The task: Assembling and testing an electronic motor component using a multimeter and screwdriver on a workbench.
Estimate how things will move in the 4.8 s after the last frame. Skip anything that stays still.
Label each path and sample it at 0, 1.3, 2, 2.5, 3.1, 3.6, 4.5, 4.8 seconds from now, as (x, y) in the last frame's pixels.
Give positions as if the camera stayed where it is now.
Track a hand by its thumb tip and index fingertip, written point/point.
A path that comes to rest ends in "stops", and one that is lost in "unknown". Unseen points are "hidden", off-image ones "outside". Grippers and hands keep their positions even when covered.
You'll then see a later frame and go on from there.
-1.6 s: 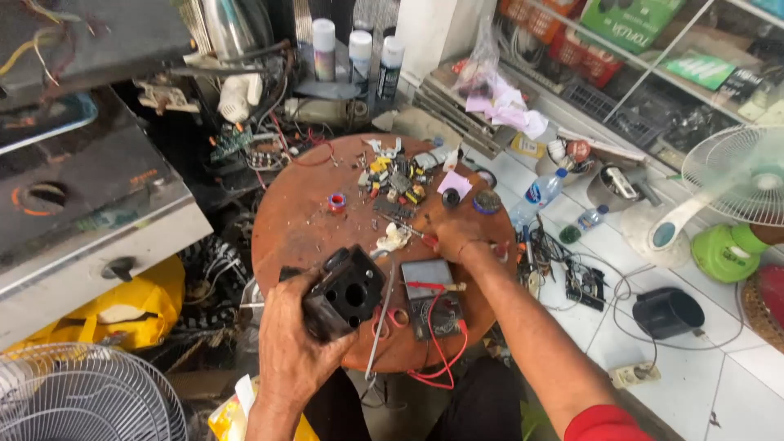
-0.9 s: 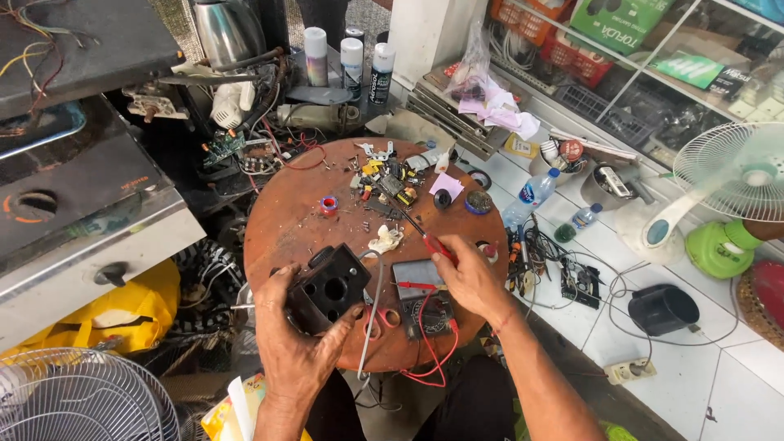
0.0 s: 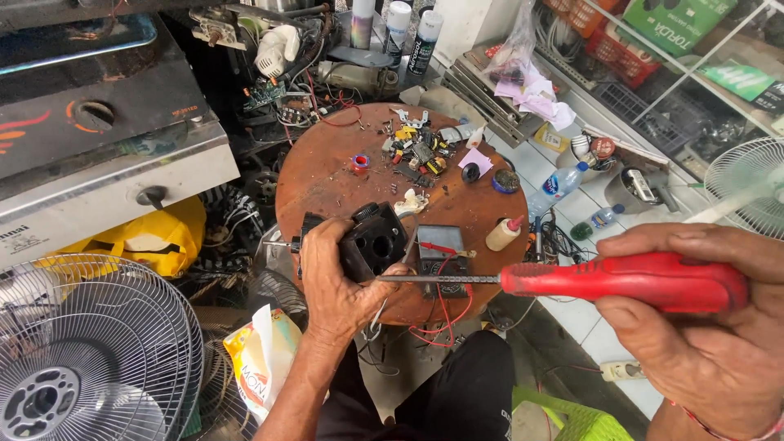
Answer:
black fan motor assembly: (368, 243) (369, 235) (370, 232) stops
red-handled screwdriver: (564, 279) (460, 247) (464, 255) (460, 249) (468, 243) (468, 234) (467, 243) (468, 230)
left hand: (403, 268)/(353, 228) (401, 260)/(354, 218) (396, 252)/(353, 218) (396, 252)/(352, 216) (396, 249)/(353, 216) (396, 249)/(354, 215) (396, 243)/(354, 215) (397, 249)/(352, 215)
right hand: (608, 292)/(687, 244) (480, 275)/(490, 203) (468, 298)/(475, 195) (465, 293)/(475, 185) (488, 274)/(501, 149) (469, 271)/(501, 152) (459, 290)/(498, 165) (464, 273)/(493, 151)

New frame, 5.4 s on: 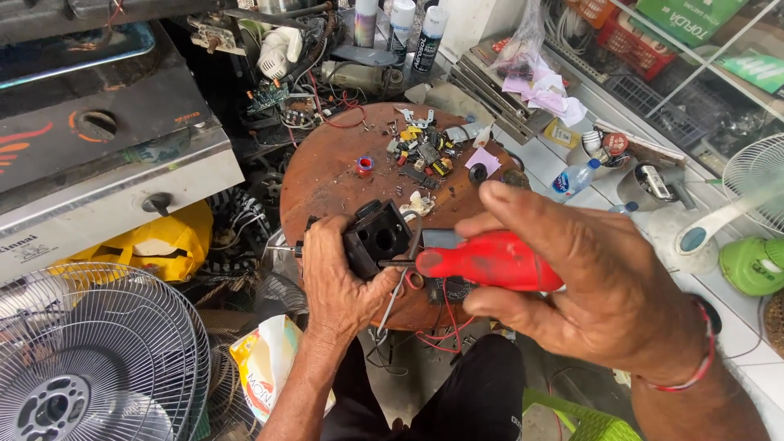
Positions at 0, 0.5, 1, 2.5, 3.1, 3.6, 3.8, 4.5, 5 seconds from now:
black fan motor assembly: (371, 240) (372, 240) (372, 238) (337, 243) (347, 267) (344, 271) stops
red-handled screwdriver: (469, 262) (467, 269) (475, 262) (502, 243) (540, 337) (538, 336) (534, 343) (515, 342) (519, 342)
left hand: (397, 260)/(355, 224) (396, 259)/(354, 227) (396, 260)/(354, 227) (394, 276)/(289, 242) (374, 292)/(321, 265) (374, 295)/(321, 263) (378, 296)/(322, 261) (370, 289)/(320, 260) (367, 288)/(321, 260)
right hand: (467, 303)/(495, 194) (470, 309)/(494, 234) (500, 302)/(489, 225) (503, 269)/(518, 172) (556, 378)/(600, 286) (524, 369)/(598, 273) (512, 387)/(590, 298) (428, 326)/(449, 296) (438, 317)/(430, 310)

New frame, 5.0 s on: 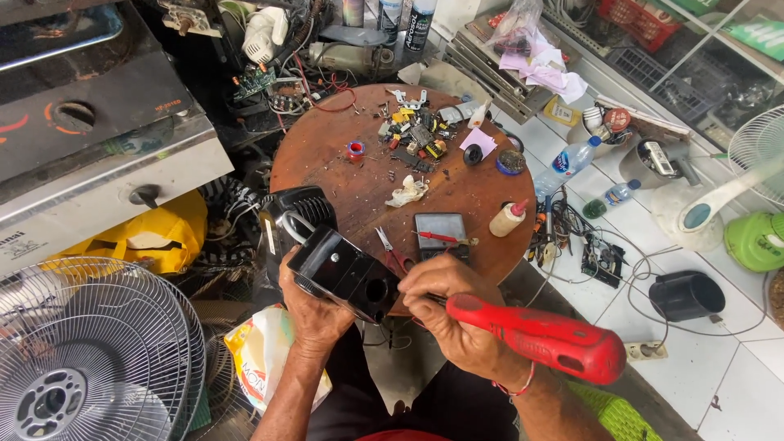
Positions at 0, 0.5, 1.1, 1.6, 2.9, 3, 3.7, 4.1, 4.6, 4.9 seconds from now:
red-handled screwdriver: (500, 325) (577, 345) (505, 367) (533, 374) (489, 340) (502, 357) (469, 330) (467, 334) (458, 337) (462, 338)
left hand: (354, 274)/(306, 246) (353, 278)/(304, 248) (349, 278)/(308, 250) (349, 269)/(315, 243) (329, 272)/(309, 248) stops
right hand: (416, 301)/(410, 295) (493, 311)/(472, 303) (473, 310)/(462, 277) (454, 411)/(430, 420) (408, 335)/(429, 260) (436, 364)/(466, 274) (495, 377)/(499, 318) (512, 397)/(490, 326) (529, 415)/(489, 349) (525, 405)/(491, 350)

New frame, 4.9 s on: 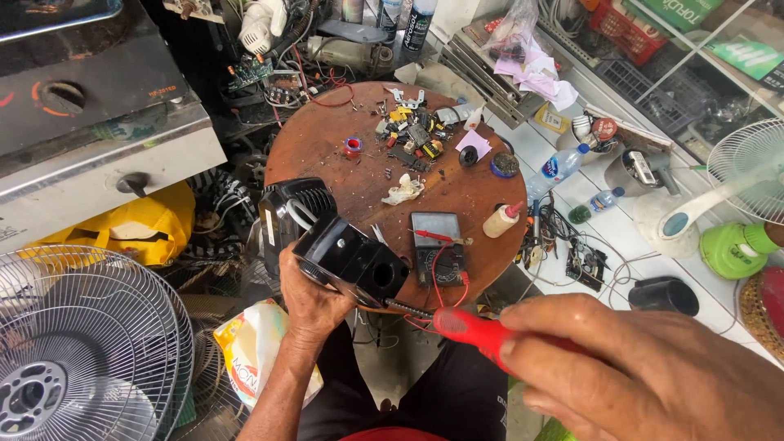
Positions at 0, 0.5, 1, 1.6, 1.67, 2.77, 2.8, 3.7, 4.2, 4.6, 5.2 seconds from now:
red-handled screwdriver: (474, 332) (475, 333) (480, 327) (484, 351) (472, 347) (472, 343) (475, 340) (487, 329) (486, 337) (489, 344) (475, 353)
right hand: (534, 398)/(505, 343) (540, 386)/(504, 317) (521, 409)/(508, 332) (527, 411)/(542, 379) (517, 422)/(510, 378) (506, 407)/(498, 345) (495, 395)/(504, 337) (521, 398)/(517, 315) (497, 393)/(515, 328) (553, 421)/(500, 342) outside/(486, 355)

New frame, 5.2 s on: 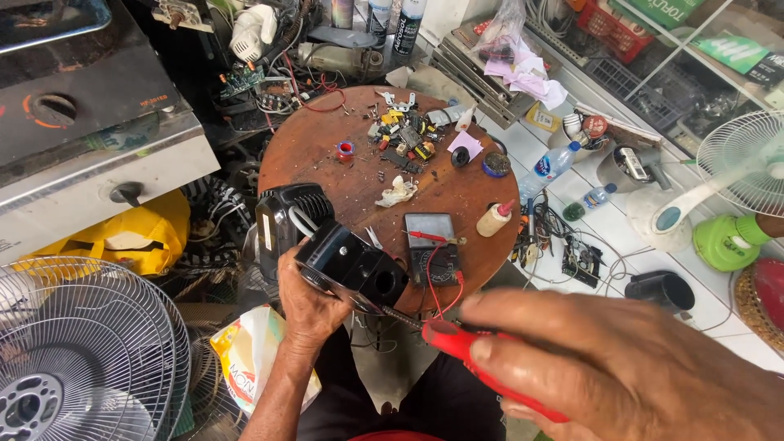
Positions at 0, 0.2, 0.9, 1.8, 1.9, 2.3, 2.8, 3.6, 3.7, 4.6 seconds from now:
black fan motor assembly: (332, 251) (327, 253) (325, 261) (313, 263) (305, 263) (288, 277) (288, 283) (293, 281) (294, 281) (314, 270)
red-handled screwdriver: (463, 345) (470, 355) (465, 375) (517, 376) (526, 374) (506, 382) (486, 402) (468, 403) (463, 397) (564, 335)
left hand: (340, 271)/(310, 242) (334, 268)/(325, 248) (336, 277)/(301, 253) (339, 281)/(291, 256) (333, 282)/(288, 259) (304, 285)/(280, 271) (276, 276)/(280, 276) (272, 273)/(270, 293) (279, 273)/(275, 292) (343, 278)/(327, 274)
right hand: outside/(473, 345) (474, 429)/(506, 320) (375, 346)/(393, 328) (438, 345)/(439, 338) (459, 350)/(453, 339) (441, 367)/(436, 348) (429, 384)/(418, 356) (416, 370)/(400, 366) (407, 367)/(397, 358) (479, 322)/(457, 302)

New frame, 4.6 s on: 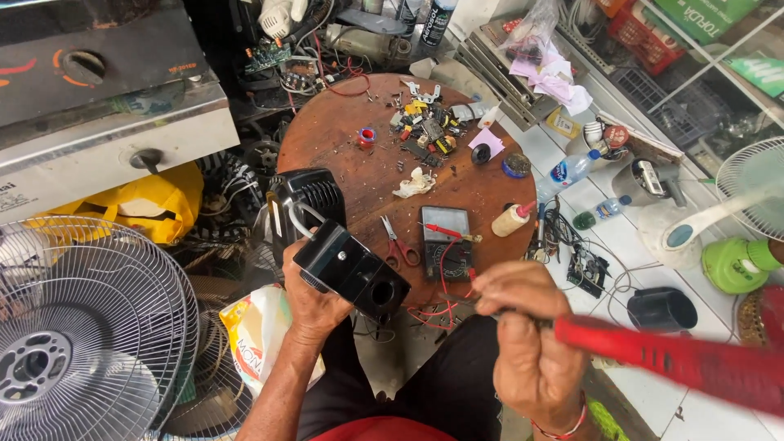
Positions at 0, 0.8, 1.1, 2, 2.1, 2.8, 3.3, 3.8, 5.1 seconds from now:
black fan motor assembly: (336, 254) (387, 205) (395, 206) (335, 96) (341, 98) (325, 145) (365, 227) (376, 233) (384, 226)
red-handled screwdriver: (606, 341) (462, 190) (497, 189) (426, 197) (430, 201) (499, 220) (455, 218) (439, 229) (398, 256)
left hand: (364, 264)/(347, 259) (352, 258)/(386, 258) (373, 202)/(390, 193) (381, 141)/(368, 126) (381, 141)/(369, 125) (300, 123)/(312, 120) (326, 216)/(344, 213) (335, 226)/(368, 221) (357, 270)/(411, 251)
right hand: (516, 320)/(492, 297) (437, 214)/(462, 199) (453, 214)/(468, 209) (418, 224)/(408, 220) (425, 228)/(414, 224) (470, 245)/(471, 226) (434, 249)/(422, 227) (392, 283)/(422, 225) (392, 239)/(424, 187)

